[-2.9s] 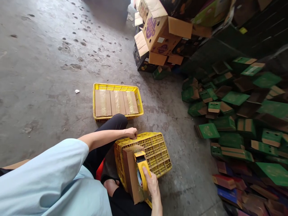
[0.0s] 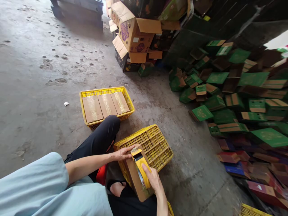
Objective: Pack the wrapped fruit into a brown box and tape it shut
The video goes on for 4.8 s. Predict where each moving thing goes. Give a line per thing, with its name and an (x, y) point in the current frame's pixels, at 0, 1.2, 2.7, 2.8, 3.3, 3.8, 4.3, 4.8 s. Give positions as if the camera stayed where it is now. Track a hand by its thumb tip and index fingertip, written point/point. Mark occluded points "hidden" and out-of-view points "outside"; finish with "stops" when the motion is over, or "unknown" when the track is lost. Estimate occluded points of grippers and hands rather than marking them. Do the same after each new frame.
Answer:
yellow tape dispenser: (142, 168) (146, 181) (147, 183) (146, 184) (144, 176) (144, 182) (145, 184) (144, 185)
small brown cardboard box: (137, 172) (137, 173) (139, 174) (139, 174) (135, 166) (137, 168) stops
left hand: (133, 158)/(136, 146) (130, 168)/(138, 152) (127, 178)/(140, 160) (128, 179)/(142, 161) (130, 168)/(141, 155) (130, 170)/(142, 156) (130, 170)/(142, 157) (132, 172)/(143, 163)
right hand: (143, 164)/(144, 173) (147, 177)/(149, 187) (146, 177)/(145, 183) (146, 176)/(145, 183) (146, 169)/(141, 177) (145, 173)/(142, 182) (146, 176)/(143, 185) (145, 176)/(142, 186)

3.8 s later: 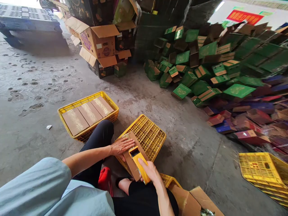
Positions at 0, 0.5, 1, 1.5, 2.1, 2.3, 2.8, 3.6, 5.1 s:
yellow tape dispenser: (140, 164) (141, 166) (141, 167) (144, 173) (144, 173) (144, 173) (146, 178) (143, 175) (143, 169)
small brown cardboard box: (132, 156) (133, 155) (133, 156) (134, 155) (135, 156) (134, 155) (134, 155) (134, 151) (133, 141)
left hand: (127, 160)/(135, 144) (127, 161)/(135, 145) (129, 162)/(137, 149) (128, 161)/(137, 149) (132, 168)/(140, 154) (131, 167)/(139, 154) (132, 166)/(139, 155) (131, 168)/(141, 156) (132, 160)/(142, 150)
right hand: (139, 156)/(139, 166) (140, 158)/(140, 168) (140, 159)/(140, 169) (142, 168)/(144, 176) (143, 166)/(143, 175) (144, 168)/(143, 177) (145, 172)/(145, 181) (143, 168)/(141, 178) (143, 161)/(141, 170)

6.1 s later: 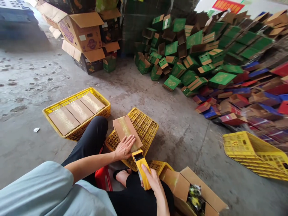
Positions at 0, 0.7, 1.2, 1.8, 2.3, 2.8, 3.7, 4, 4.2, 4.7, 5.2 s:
yellow tape dispenser: (142, 169) (145, 171) (143, 168) (143, 168) (149, 167) (141, 165) (139, 162) (140, 161) (143, 164) (143, 164) (144, 167)
small brown cardboard box: (127, 134) (127, 134) (127, 134) (129, 136) (129, 142) (127, 154) (124, 153) (122, 152) (123, 153) (125, 153) (129, 151)
left hand: (134, 153)/(135, 139) (132, 153)/(135, 139) (132, 154)/(136, 139) (123, 122)/(123, 118) (121, 122)/(119, 127) (123, 136)/(128, 128) (119, 163)/(133, 135) (119, 161)/(132, 133) (118, 160)/(132, 133) (120, 166)/(132, 145) (119, 163)/(130, 150)
right hand: (142, 163)/(142, 172) (144, 164)/(143, 174) (144, 160)/(143, 170) (143, 159)/(143, 169) (148, 161)/(149, 169) (138, 156)/(142, 168) (135, 151)/(139, 164) (136, 154)/(141, 164) (139, 157)/(145, 168) (138, 156)/(143, 168) (140, 161)/(143, 171)

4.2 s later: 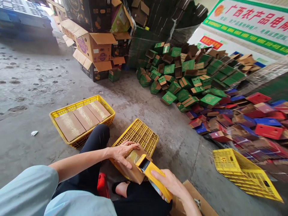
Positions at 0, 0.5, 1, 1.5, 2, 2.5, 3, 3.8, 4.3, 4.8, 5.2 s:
yellow tape dispenser: (154, 177) (152, 177) (154, 180) (156, 186) (153, 185) (148, 185) (148, 193) (149, 208) (143, 196) (145, 188) (146, 183)
small brown cardboard box: (133, 164) (136, 165) (137, 163) (137, 165) (135, 162) (138, 157) (137, 157) (136, 156) (137, 158) (133, 153) (132, 155)
left hand: (129, 172)/(140, 146) (132, 178)/(142, 158) (127, 175)/(138, 162) (128, 175)/(139, 161) (135, 172)/(145, 162) (131, 173)/(144, 161) (129, 172)/(143, 162) (131, 177)/(145, 167) (139, 162)/(143, 148) (135, 138)/(133, 141) (131, 137)/(130, 143)
right hand: (150, 169)/(154, 181) (148, 168)/(152, 181) (151, 174)/(152, 183) (154, 178)/(156, 189) (152, 173)/(153, 186) (149, 178)/(148, 189) (151, 185)/(147, 196) (150, 197)/(143, 205) (145, 184)/(139, 196) unknown

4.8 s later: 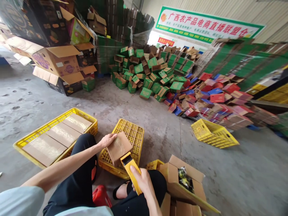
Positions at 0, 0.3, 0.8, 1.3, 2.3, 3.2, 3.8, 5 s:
yellow tape dispenser: (135, 173) (134, 167) (127, 158) (121, 150) (125, 154) (126, 155) (131, 160) (135, 163)
small brown cardboard box: (119, 148) (119, 150) (117, 146) (120, 157) (121, 159) (122, 159) (123, 159) (123, 156)
left hand: (118, 134)/(117, 138) (113, 134)/(116, 141) (106, 128)/(108, 135) (107, 156)/(113, 142) (110, 162)/(114, 144) (112, 163)/(117, 145) (115, 168)/(121, 149) (117, 160)/(123, 148)

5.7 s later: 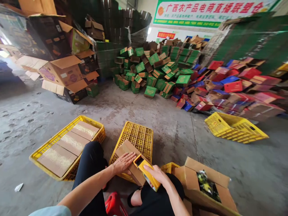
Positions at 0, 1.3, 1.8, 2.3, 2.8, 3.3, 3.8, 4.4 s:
yellow tape dispenser: (147, 172) (145, 175) (142, 177) (139, 179) (136, 181) (139, 188) (137, 187) (137, 198)
small brown cardboard box: (132, 162) (132, 156) (132, 150) (129, 149) (129, 152) (128, 153) (129, 152) (130, 151)
left hand: (132, 175)/(136, 157) (128, 159)/(134, 150) (138, 167)/(140, 151) (134, 173)/(133, 150) (131, 175)/(132, 153) (131, 177)/(134, 155) (129, 176)/(136, 162) (128, 173)/(137, 163)

